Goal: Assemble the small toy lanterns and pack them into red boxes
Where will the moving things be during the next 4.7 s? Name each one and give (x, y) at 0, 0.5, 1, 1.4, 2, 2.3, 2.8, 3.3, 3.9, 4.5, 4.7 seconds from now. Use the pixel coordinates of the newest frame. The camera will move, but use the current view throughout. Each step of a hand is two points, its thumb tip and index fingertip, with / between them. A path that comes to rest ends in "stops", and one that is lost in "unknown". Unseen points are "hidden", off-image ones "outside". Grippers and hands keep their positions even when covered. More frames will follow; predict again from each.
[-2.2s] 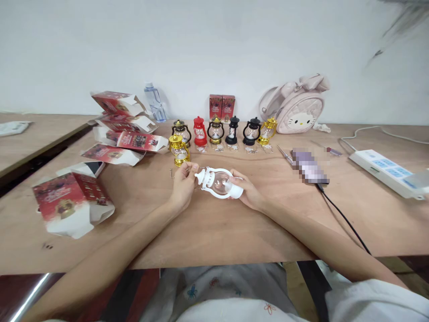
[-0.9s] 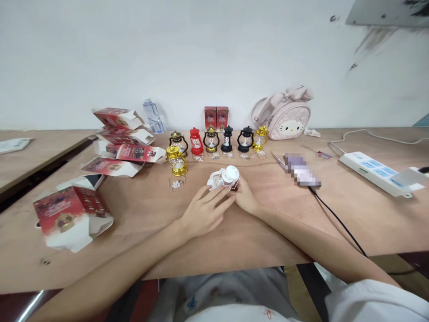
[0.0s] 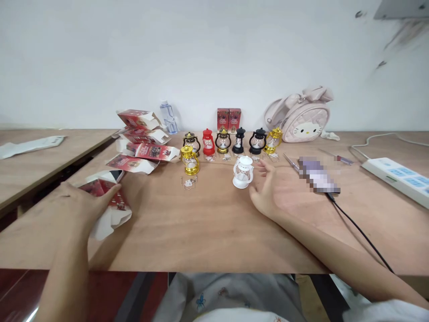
red cardboard box: (106, 200) (158, 191) (219, 180) (225, 186) (225, 187) (226, 185) (230, 183) (225, 185) stops
right hand: (252, 186)/(260, 162) (238, 204)/(236, 201) (229, 210)/(228, 211) (230, 206)/(237, 203) (232, 203)/(238, 195) (232, 202)/(239, 197) (237, 197)/(238, 200) (234, 201)/(229, 202) (230, 207)/(229, 207) (223, 210)/(229, 179) (223, 212)/(229, 177)

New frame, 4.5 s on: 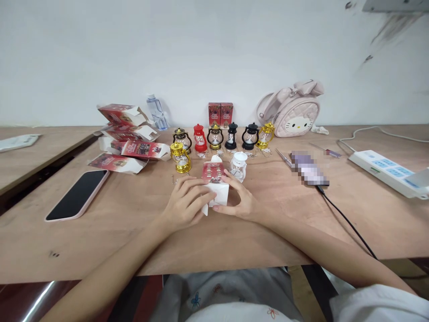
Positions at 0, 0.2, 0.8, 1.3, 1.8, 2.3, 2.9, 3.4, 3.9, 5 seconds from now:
white toy lantern: (238, 166) (238, 166) (238, 166) (238, 166) (238, 166) (238, 166) (238, 166) (268, 163) (203, 165) (217, 168)
red cardboard box: (215, 182) (215, 182) (215, 181) (214, 181) (215, 180) (200, 190) (205, 186) (208, 188) hidden (217, 192)
left hand: (207, 200)/(215, 197) (209, 201)/(213, 197) (206, 200)/(216, 200) (206, 199)/(212, 200) (210, 209)/(219, 195) (189, 175)/(187, 154) (211, 196)/(203, 186) (215, 201)/(198, 168) unknown
right hand: (215, 208)/(220, 176) (215, 209)/(221, 174) (217, 205)/(222, 176) (216, 207)/(221, 174) (218, 205)/(214, 192) (223, 214)/(212, 221) (232, 174)/(249, 153) (256, 174)/(303, 146) (192, 187)/(218, 135) (213, 176)/(209, 155)

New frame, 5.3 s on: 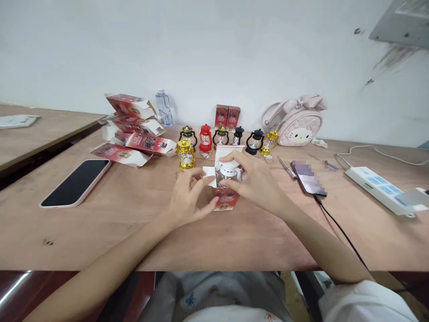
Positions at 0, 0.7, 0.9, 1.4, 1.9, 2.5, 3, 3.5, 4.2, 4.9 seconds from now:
red cardboard box: (225, 193) (228, 189) (230, 189) (228, 190) (225, 189) (221, 188) (235, 89) (208, 109) (209, 114) (210, 116)
left hand: (215, 195)/(214, 178) (218, 201)/(216, 171) (220, 202)/(219, 171) (218, 198)/(224, 181) (223, 201)/(216, 171) (224, 203)/(219, 176) (224, 216)/(229, 196) (225, 218)/(229, 200) stops
right hand: (224, 179)/(222, 165) (248, 158)/(240, 155) (243, 166)/(241, 132) (231, 181)/(211, 167) (228, 171)/(211, 162) (222, 199)/(208, 171) (236, 107)/(236, 67) (210, 113)/(209, 97) (211, 111)/(208, 100) (168, 142)/(172, 133)

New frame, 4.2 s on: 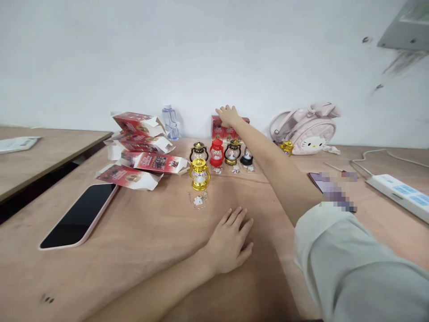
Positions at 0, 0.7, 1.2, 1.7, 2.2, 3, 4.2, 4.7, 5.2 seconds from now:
gold toy lantern: (199, 174) (200, 175) (227, 158) (270, 162) (254, 198) (244, 209) stops
silver button battery: hidden hidden hidden hidden (206, 195) (252, 219) stops
left hand: (254, 245)/(253, 223) (252, 246)/(253, 223) (247, 238)/(251, 222) (203, 196)/(203, 195) (204, 197)/(204, 197) (251, 223)/(255, 221) (249, 223)/(256, 222) (247, 220)/(253, 220) (250, 220)/(252, 219)
right hand: (219, 124)/(216, 112) (186, 164)/(188, 152) (243, 154)/(246, 151) (271, 180)/(270, 178) (249, 213)/(250, 196) (249, 216)/(251, 205) (258, 197)/(250, 205) (254, 196)/(249, 206) (252, 197)/(248, 207)

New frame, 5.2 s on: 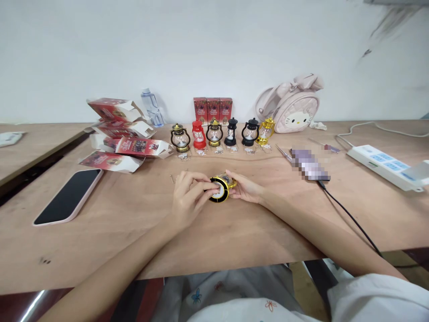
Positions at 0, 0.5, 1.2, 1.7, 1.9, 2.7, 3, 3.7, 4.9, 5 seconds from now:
silver button battery: hidden hidden hidden (188, 171) (204, 178) (218, 189) (218, 192) hidden hidden hidden
silver button battery: hidden hidden hidden hidden hidden hidden hidden (188, 175) (219, 185) (219, 184)
left hand: (215, 188)/(217, 187) (183, 167)/(184, 169) (184, 175)/(182, 178) (188, 169)/(186, 173) (200, 178)/(202, 176) (215, 190)/(217, 190) (220, 190)/(213, 183) (187, 174)/(186, 174) (214, 185)/(219, 185) (214, 184)/(219, 184)

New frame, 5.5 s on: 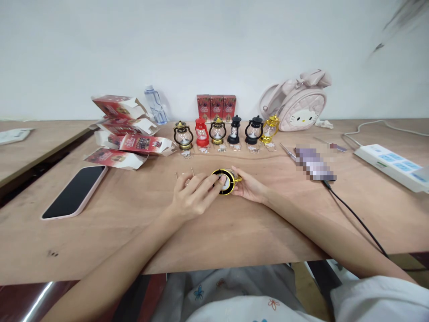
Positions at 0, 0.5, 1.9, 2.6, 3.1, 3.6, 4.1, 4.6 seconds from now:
small white battery cover: hidden (184, 176) (187, 171) (229, 174) (229, 181) (226, 181) stops
left hand: (213, 184)/(228, 182) (216, 187)/(231, 181) (187, 169)/(189, 170) (220, 181)/(231, 178) (218, 195)/(234, 186) (215, 192)/(228, 184) (225, 187)/(221, 185) (217, 185)/(224, 183)

